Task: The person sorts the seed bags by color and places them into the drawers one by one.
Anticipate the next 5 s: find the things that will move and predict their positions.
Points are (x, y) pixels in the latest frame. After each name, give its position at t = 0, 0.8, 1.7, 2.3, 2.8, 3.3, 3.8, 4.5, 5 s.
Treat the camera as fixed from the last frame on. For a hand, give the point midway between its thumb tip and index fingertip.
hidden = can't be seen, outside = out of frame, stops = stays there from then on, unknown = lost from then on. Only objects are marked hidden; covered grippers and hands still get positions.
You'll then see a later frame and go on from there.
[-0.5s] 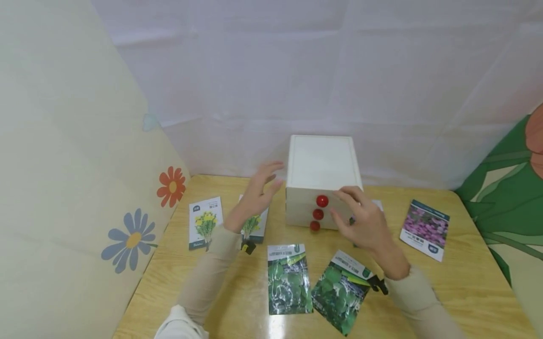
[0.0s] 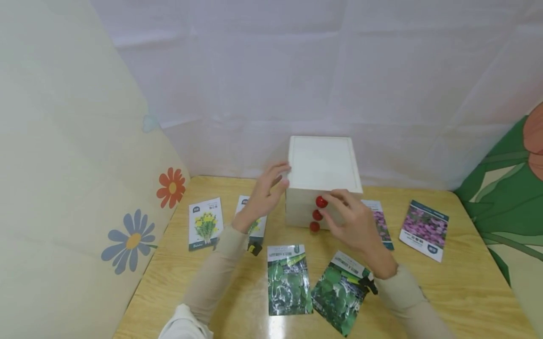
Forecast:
white top drawer with red knob: (322, 197) (322, 196) (322, 199) (323, 202) (323, 203) (324, 206) (324, 209) (325, 212) (325, 215)
right hand: (325, 205) (322, 207) (322, 212) (322, 216) (322, 221) (322, 223) (323, 231) (324, 238) (324, 245)

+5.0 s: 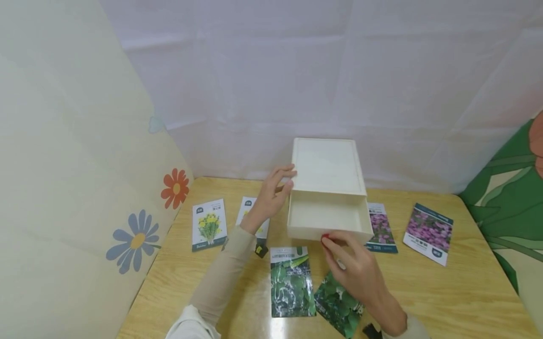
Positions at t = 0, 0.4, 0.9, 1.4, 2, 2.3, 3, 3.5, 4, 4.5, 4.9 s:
left hand: (298, 177) (297, 178) (297, 178) (297, 178) (288, 190) (283, 201) (286, 233) (289, 255) (288, 260) (284, 254) (282, 254)
right hand: (327, 248) (327, 253) (328, 261) (328, 264) (332, 277) (322, 281) (313, 289) (306, 300) stops

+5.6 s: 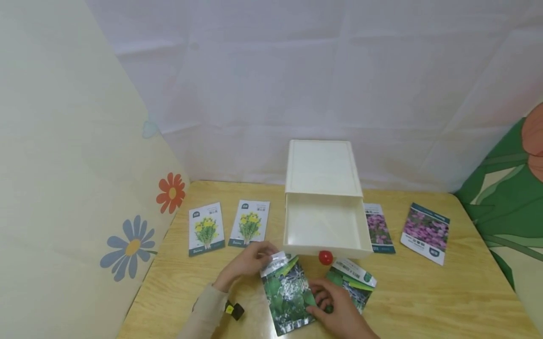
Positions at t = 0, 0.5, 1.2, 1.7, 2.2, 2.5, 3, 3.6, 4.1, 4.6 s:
green gourd seed bag: (288, 292) (289, 293) (293, 290) (298, 293) (302, 294) (306, 296) (310, 298) (315, 297) (319, 286) (321, 266)
left hand: (277, 259) (273, 260) (270, 265) (273, 272) (274, 280) (273, 284) (274, 289) (276, 288) (278, 279) (280, 273)
right hand: (308, 300) (316, 303) (325, 304) (335, 298) (341, 298) (347, 300) (354, 305) (362, 303) (368, 286) (370, 269)

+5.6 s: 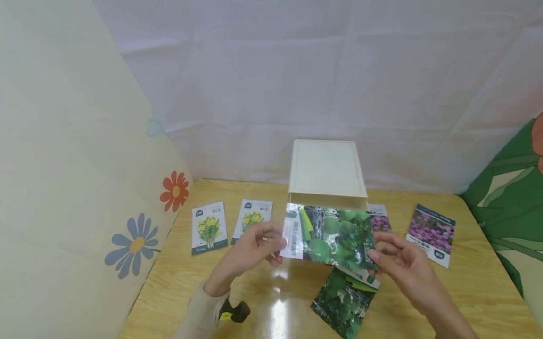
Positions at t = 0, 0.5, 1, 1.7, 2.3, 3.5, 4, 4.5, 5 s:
green gourd seed bag: (328, 235) (329, 225) (330, 219) (329, 213) (329, 208) (328, 202) (328, 201) (326, 210) (326, 210)
left hand: (289, 245) (291, 235) (294, 230) (295, 224) (295, 216) (297, 205) (296, 205) (294, 206) (286, 219)
right hand: (377, 248) (377, 235) (376, 231) (374, 230) (370, 224) (369, 212) (370, 211) (374, 214) (385, 223)

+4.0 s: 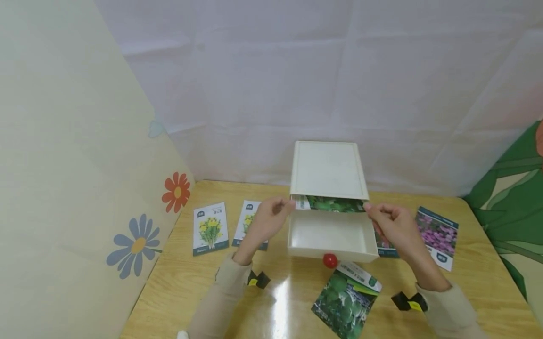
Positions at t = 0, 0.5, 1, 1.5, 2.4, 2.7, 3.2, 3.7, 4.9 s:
left hand: (297, 207) (295, 208) (287, 220) (285, 239) (301, 276) (308, 292) (317, 302) (320, 302) (322, 305)
right hand: (371, 213) (375, 216) (386, 225) (389, 237) (370, 271) (366, 282) (366, 286) (367, 287) (371, 280)

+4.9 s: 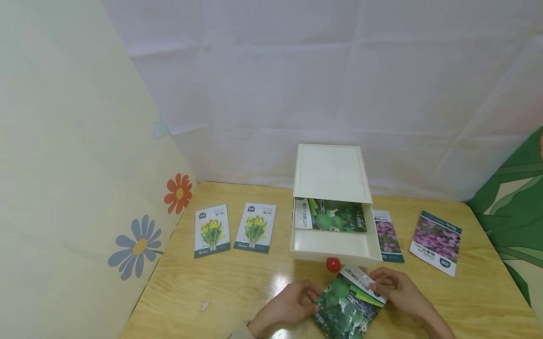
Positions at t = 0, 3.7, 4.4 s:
green gourd seed bag: (350, 304) (341, 295) (341, 277)
left hand: (324, 309) (298, 288) (295, 274)

